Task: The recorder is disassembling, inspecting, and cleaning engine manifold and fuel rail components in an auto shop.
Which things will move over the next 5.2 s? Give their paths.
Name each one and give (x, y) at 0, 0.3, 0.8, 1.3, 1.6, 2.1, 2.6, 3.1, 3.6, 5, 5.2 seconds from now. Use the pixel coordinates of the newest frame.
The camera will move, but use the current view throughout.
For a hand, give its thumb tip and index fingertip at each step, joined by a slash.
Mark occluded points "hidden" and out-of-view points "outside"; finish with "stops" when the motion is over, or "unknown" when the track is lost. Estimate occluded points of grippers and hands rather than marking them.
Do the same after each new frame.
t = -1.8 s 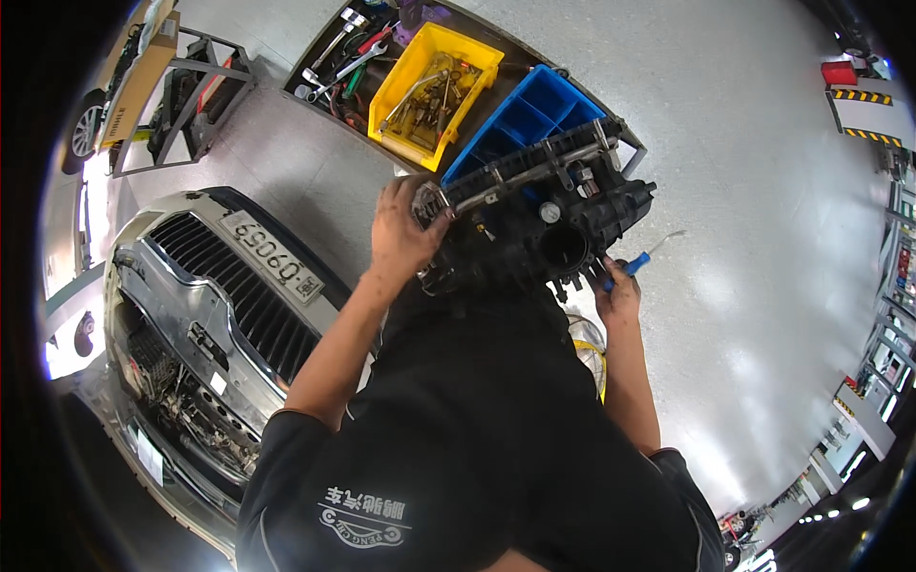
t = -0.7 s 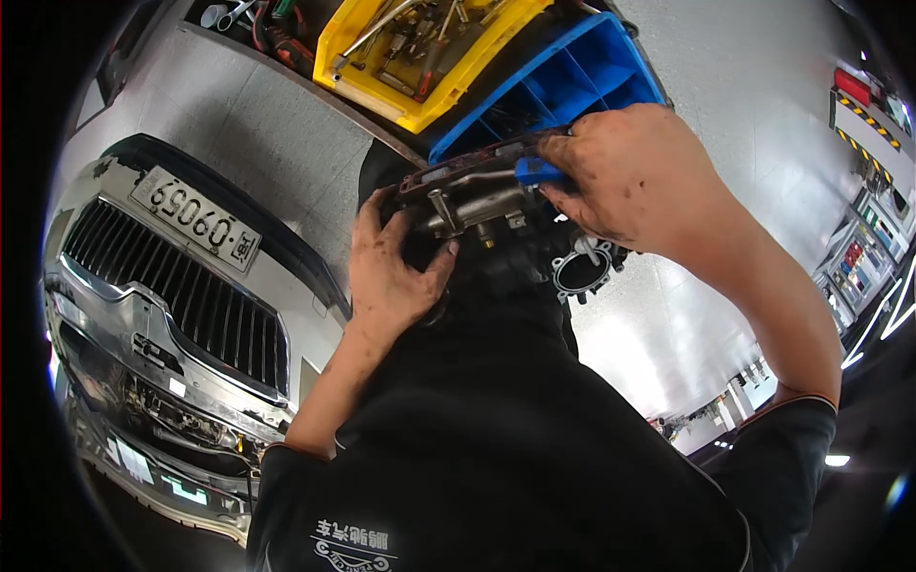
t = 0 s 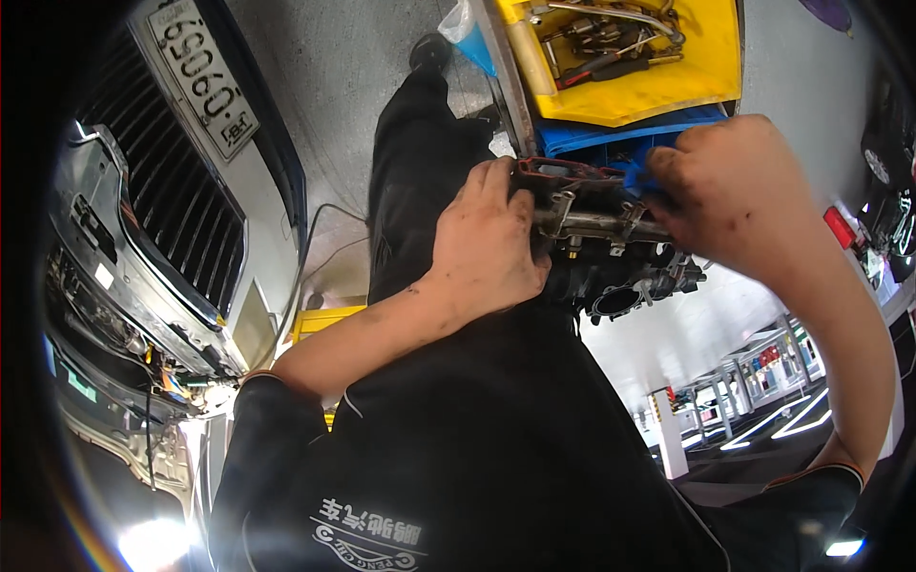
blue-handled pry tool: (638, 177) (650, 159) (644, 187) (654, 200) (648, 192) (651, 170) (619, 152) (618, 137) (616, 127) (655, 217) (643, 200)
left hand: (535, 251)/(523, 201) (541, 253)/(529, 203) (542, 255)/(532, 210) (544, 255)/(532, 207) (548, 257)/(537, 208) (554, 263)/(539, 210) (550, 256)/(535, 206) (545, 258)/(536, 205) (546, 260)/(535, 203) (514, 249)/(519, 209) (517, 252)/(519, 215)
right hand: (675, 191)/(683, 187) (673, 184)/(683, 160) (692, 204)/(683, 183) (691, 226)/(687, 194) (687, 214)/(685, 187) (690, 179)/(688, 161) (656, 145)/(664, 147) (642, 146)/(660, 111) (640, 126)/(650, 92) (696, 241)/(695, 243) (681, 224)/(679, 229)

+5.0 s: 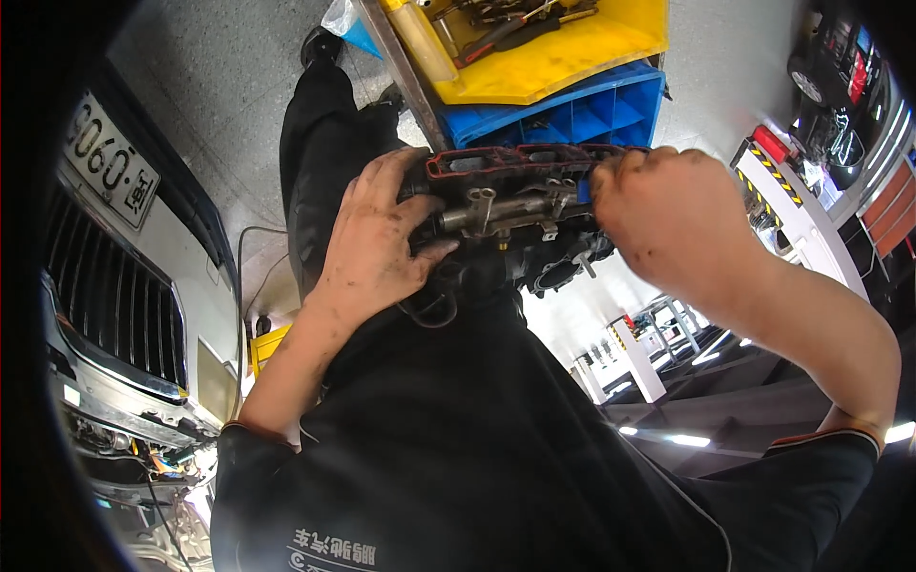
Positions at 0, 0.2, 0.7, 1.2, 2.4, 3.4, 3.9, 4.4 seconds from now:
blue-handled pry tool: (584, 190) (568, 174) (564, 152) (561, 143) (585, 196) (688, 191) (636, 164) (634, 193)
left hand: (438, 249)/(434, 207) (442, 251)/(436, 213) (442, 250)/(434, 216) (442, 250)/(432, 215) (457, 185)/(427, 168) (440, 181)/(414, 163) (436, 178)/(413, 164) (440, 179)/(399, 178)
right hand: (633, 209)/(631, 211) (613, 194)/(612, 197) (598, 157)/(608, 132) (591, 147)/(599, 118) (653, 110)/(621, 134) (795, 149)/(756, 151) (679, 72)/(649, 99) (691, 124)/(662, 162)

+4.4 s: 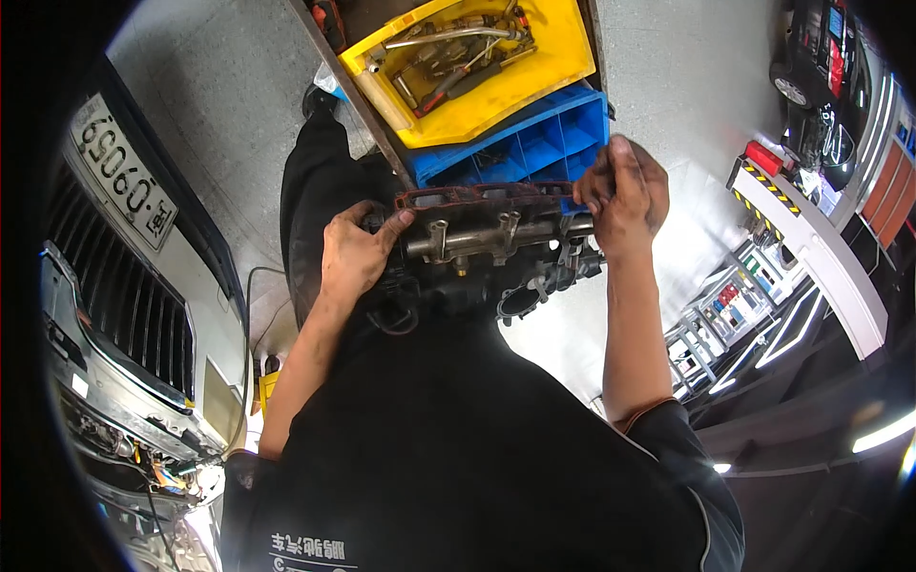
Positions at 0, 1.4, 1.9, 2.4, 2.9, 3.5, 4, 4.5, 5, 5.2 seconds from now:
blue-handled pry tool: (572, 207) (563, 206) (562, 214) (562, 221) (554, 207) (517, 190) (515, 220) (528, 225) (514, 189) (508, 182)
left hand: (412, 214)/(381, 215) (522, 202)/(514, 183) (522, 211)/(516, 197) (521, 205)/(511, 197) (482, 176)/(488, 156) (431, 197)/(404, 181) (436, 198)/(400, 188) stops
right hand: (616, 134)/(598, 176) (594, 130)/(573, 172) (585, 182)/(559, 214) (594, 161)/(580, 203) (627, 144)/(603, 192) (568, 98)/(557, 140) (571, 140)/(556, 194) (597, 169)/(578, 214) (536, 86)/(535, 135) (520, 76)/(523, 123)

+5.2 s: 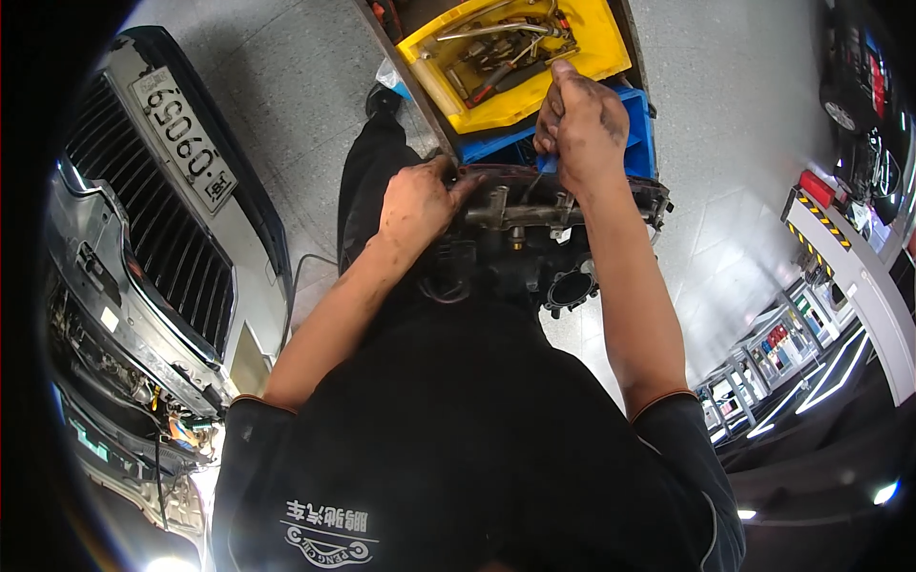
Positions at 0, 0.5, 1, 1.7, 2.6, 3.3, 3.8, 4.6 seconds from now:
blue-handled pry tool: (547, 163) (533, 158) (536, 168) (546, 176) (536, 144) (550, 138) (546, 156) (493, 162)
left hand: (481, 180)/(450, 179) (483, 178)/(452, 176) (474, 176)/(449, 184) (471, 193)/(457, 200) (472, 197)/(462, 201) (470, 206)/(464, 204) (450, 195)/(449, 188) (474, 241)/(441, 203)
right hand: (556, 65)/(561, 109) (562, 54)/(557, 101) (585, 74)/(576, 124) (691, 127)/(635, 190) (617, 35)/(606, 91) (589, 30)/(594, 73) (688, 57)/(640, 130) (527, 56)/(528, 108)

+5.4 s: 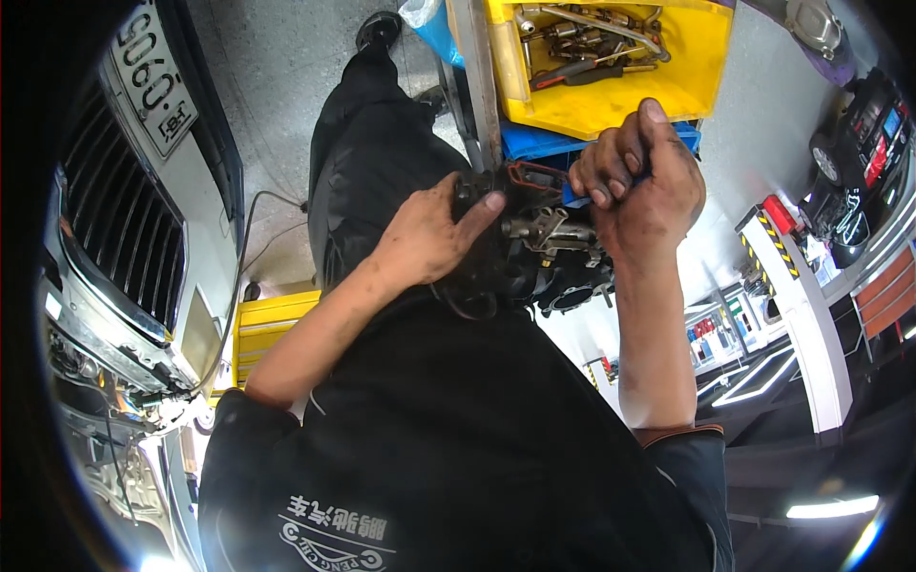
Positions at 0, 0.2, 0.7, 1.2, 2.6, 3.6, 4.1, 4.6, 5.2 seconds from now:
black intake manifold with fuel rail: (555, 242) (543, 243) (539, 234) (545, 231) (483, 139) (550, 230) (547, 233) (561, 237) (528, 216)
blue-handled pry tool: (574, 193) (560, 207) (553, 246) (559, 261) (698, 275) (685, 189) (677, 171) (684, 189) (670, 170)
left hand: (493, 209)/(467, 190) (493, 177)/(465, 174) (500, 179)/(460, 173) (501, 179)/(454, 170) (392, 26)/(378, 32) (596, 229)/(628, 170) (604, 215)/(622, 173) (621, 224)/(644, 180) (639, 172)/(636, 158)
right hand: (656, 104)/(638, 162) (634, 125)/(620, 193) (643, 237)/(602, 278) (642, 290)/(600, 305) (727, 276)/(714, 274) (734, 142)/(706, 162) (717, 115)/(699, 137) (729, 141)/(727, 129) (743, 144)/(736, 132)

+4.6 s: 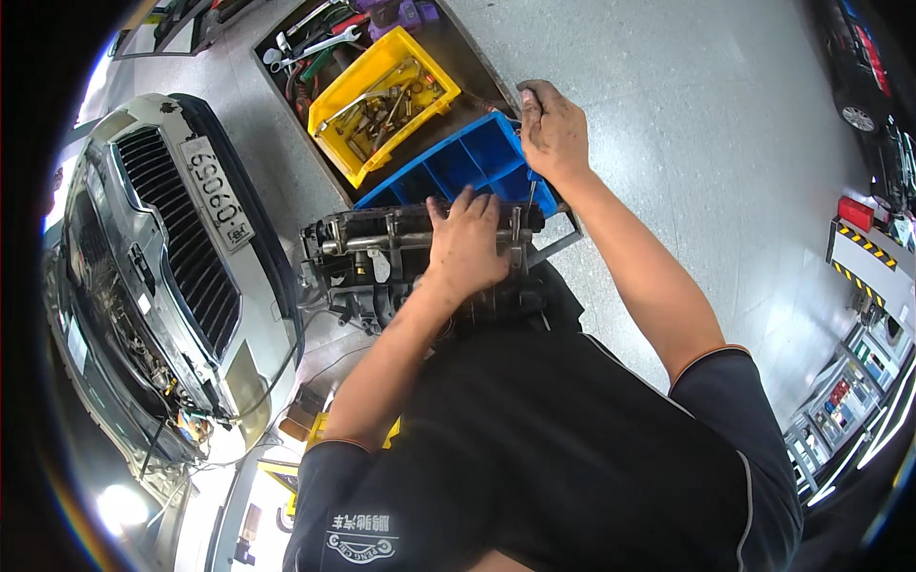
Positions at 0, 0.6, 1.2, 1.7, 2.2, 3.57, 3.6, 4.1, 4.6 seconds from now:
black intake manifold with fuel rail: (422, 269) (432, 272) (441, 281) (441, 278) (437, 280) (451, 267) (450, 267) (442, 268) (440, 266)
blue-handled pry tool: (534, 174) (530, 170) (538, 181) (533, 177) (518, 177) (574, 267) (574, 266) (580, 260) (586, 232)
left hand: (503, 247)/(497, 192) (532, 196)/(538, 188) (537, 217)/(550, 204) (532, 206)/(532, 204) (507, 200)/(521, 188) (463, 248)/(455, 214) (462, 247)/(455, 213) (465, 245)/(455, 209) (470, 242)/(457, 205)
right hand: (525, 96)/(526, 90) (497, 84)/(527, 84) (496, 78)/(531, 110) (478, 78)/(510, 97) (481, 87)/(499, 105) (583, 283)/(591, 272) (582, 286)/(589, 274) (587, 281)/(597, 267) (594, 236)/(608, 236)

